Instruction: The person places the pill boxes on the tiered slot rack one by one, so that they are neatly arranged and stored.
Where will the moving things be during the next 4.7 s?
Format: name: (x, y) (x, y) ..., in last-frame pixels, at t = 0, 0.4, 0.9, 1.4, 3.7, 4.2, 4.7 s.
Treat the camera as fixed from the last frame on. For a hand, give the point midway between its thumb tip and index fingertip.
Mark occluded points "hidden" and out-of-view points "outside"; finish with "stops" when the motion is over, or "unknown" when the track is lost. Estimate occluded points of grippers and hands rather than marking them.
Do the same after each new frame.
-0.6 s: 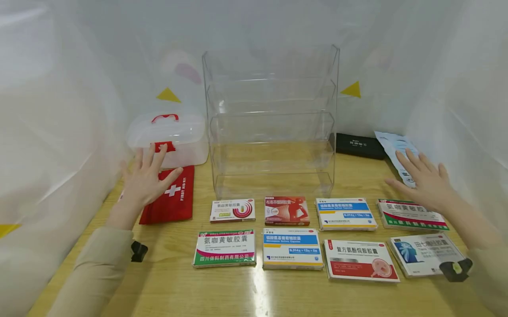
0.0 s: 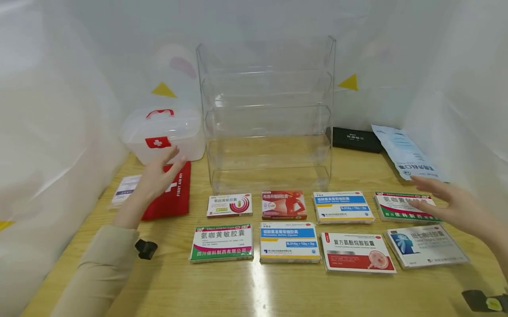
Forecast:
white medicine box with blue head picture: (427, 246) (427, 246) (427, 246) (426, 245) (443, 246) hidden hidden
left hand: (185, 152) (193, 142) (206, 133) (214, 132) (215, 137) (215, 137) unknown
right hand: (414, 192) (434, 226) (435, 231) (437, 238) (474, 235) unknown

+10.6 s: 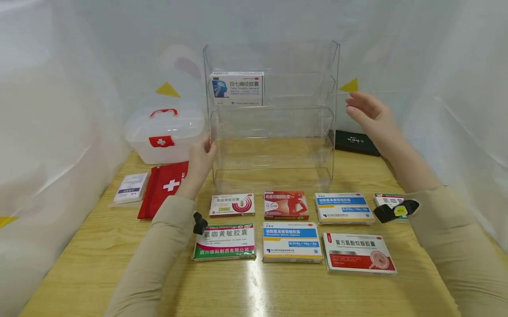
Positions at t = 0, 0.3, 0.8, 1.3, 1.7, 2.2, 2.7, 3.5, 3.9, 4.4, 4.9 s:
red and white medicine box: (360, 253) (360, 253) (360, 253) (360, 253) (360, 253) (360, 253) (361, 253) (363, 251) (364, 249) (376, 230) (385, 190)
right hand: (352, 101) (374, 132) (396, 181) (391, 222) (383, 236) (375, 246) (375, 250) (386, 241) (391, 236) (409, 219) (421, 183)

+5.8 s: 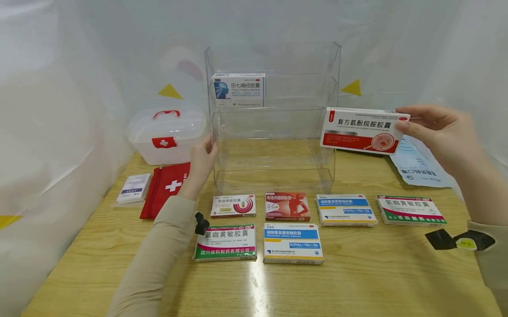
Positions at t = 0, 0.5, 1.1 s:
red and white medicine box: (364, 130) (352, 96) hidden
right hand: (399, 119) (385, 83) unknown

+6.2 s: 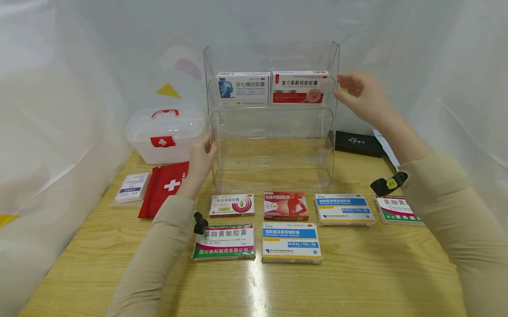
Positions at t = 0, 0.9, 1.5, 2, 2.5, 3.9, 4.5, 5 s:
blue, white and yellow medicine box: (291, 243) (291, 243) (291, 243) (291, 243) (291, 242) (294, 244) (310, 218) (323, 177)
right hand: (337, 83) (330, 188) (317, 225) (311, 234) (309, 239) (314, 228) (333, 206) (351, 166)

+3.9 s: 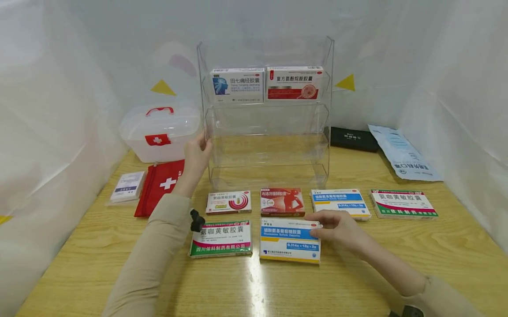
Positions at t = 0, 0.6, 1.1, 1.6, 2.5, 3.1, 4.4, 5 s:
blue, white and yellow medicine box: (290, 240) (305, 214) (318, 173) (306, 145) (273, 112) (256, 108) (235, 118) (234, 118)
right hand: (310, 224) (328, 202) (346, 162) (331, 132) (294, 96) (274, 94) (254, 107) (253, 107)

